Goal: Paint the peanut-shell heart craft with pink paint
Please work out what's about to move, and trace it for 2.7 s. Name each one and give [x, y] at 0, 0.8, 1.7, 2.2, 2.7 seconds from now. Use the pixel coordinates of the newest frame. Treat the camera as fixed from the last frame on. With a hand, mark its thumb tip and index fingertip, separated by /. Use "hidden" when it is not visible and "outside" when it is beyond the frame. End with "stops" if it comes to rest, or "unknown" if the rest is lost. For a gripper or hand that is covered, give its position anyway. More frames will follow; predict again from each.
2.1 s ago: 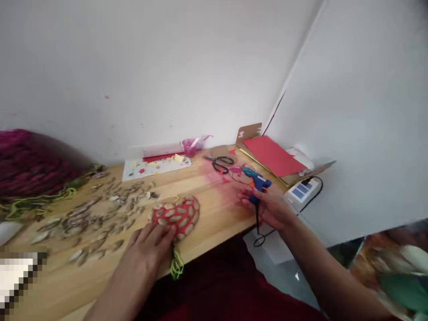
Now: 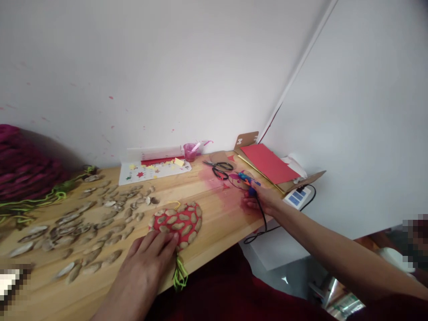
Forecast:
red peanut-shell heart craft: [177, 223] [179, 223] [180, 224] [190, 206] [198, 191]
pile of loose peanut shells: [94, 227] [94, 227] [94, 227] [94, 219] [77, 219]
left hand: [154, 253]/[176, 238] [167, 251]/[180, 238] [172, 252]/[179, 236] [146, 242]/[116, 211] [150, 196]/[141, 182]
right hand: [248, 181]/[246, 187] [244, 197]/[257, 197] [193, 206]/[201, 211] unknown

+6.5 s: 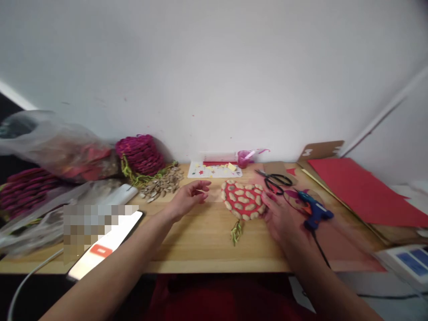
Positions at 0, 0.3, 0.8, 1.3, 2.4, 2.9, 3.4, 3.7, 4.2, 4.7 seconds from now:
red peanut-shell heart craft: [243, 200] [241, 197] [204, 158] [210, 165] [207, 166] [209, 166] [212, 168] [215, 170] stops
black scissors: [275, 181] [275, 181] [275, 181] [273, 181] [286, 171] [300, 168] [298, 170] [297, 172] [294, 174] [294, 174]
left hand: [213, 194]/[212, 186] [246, 213]/[245, 209] [210, 169]/[206, 170] [215, 179]/[211, 180] [213, 178]/[208, 179] [214, 180]/[209, 180] [217, 184]/[214, 184] [219, 184]/[215, 186] [218, 181]/[215, 186] [218, 180]/[213, 189]
right hand: [261, 195]/[259, 195] [261, 192]/[260, 194] [266, 161]/[272, 163] [274, 181]/[278, 181] [274, 167]/[284, 176] [296, 171]/[301, 171] unknown

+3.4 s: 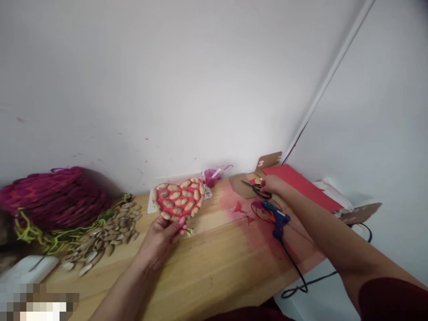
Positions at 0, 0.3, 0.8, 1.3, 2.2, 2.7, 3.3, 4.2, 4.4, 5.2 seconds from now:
white and pink brush: [217, 172] [217, 172] [214, 172] [211, 171] [213, 171] [201, 168] stops
left hand: [187, 219]/[183, 216] [189, 218]/[184, 219] [188, 215]/[184, 218] [186, 212]/[182, 221] [188, 212]/[182, 225] [184, 210]/[179, 222] stops

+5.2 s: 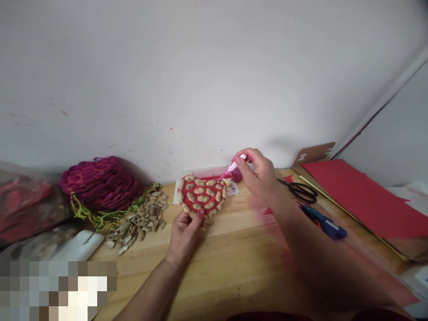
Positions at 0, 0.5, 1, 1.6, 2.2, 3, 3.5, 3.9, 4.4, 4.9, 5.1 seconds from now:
red peanut-shell heart craft: [201, 196] [198, 194] [197, 194] [195, 193] [190, 190] [189, 190] [191, 192] [197, 195] [200, 197] stops
white and pink brush: [234, 166] [250, 156] [247, 169] [246, 195] [230, 212] [229, 210] [241, 199] [252, 192] [250, 188] stops
small cup of pink paint: [236, 175] [236, 175] [236, 175] [236, 199] [224, 211] stops
left hand: [206, 209]/[201, 218] [204, 207]/[198, 217] [203, 207]/[198, 216] [200, 208]/[195, 216] [197, 206]/[193, 216] [197, 204]/[193, 213] [196, 206]/[191, 214] [199, 213]/[196, 219] [200, 216]/[196, 218] [201, 216]/[197, 223] [202, 216]/[198, 221]
right hand: [237, 158]/[234, 162] [249, 152]/[248, 154] [246, 164]/[246, 169] [246, 191]/[244, 191] [229, 209]/[228, 211] [225, 210]/[227, 209] [247, 196]/[243, 196] [259, 197]/[257, 191] [258, 194]/[253, 186] stops

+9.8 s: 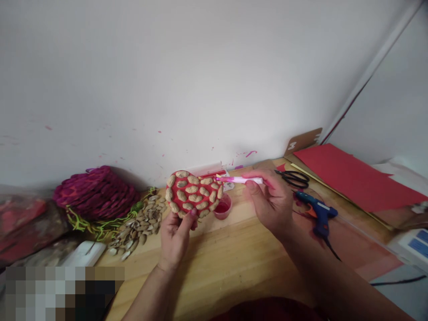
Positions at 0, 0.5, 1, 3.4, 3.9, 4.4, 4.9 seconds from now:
white and pink brush: [239, 179] [240, 181] [237, 185] [232, 190] stops
right hand: [250, 180]/[245, 178] [250, 181]/[245, 179] [242, 188]/[239, 185] [238, 192]/[231, 189] [239, 191]/[233, 188] [239, 191]/[232, 189] [240, 190]/[235, 188]

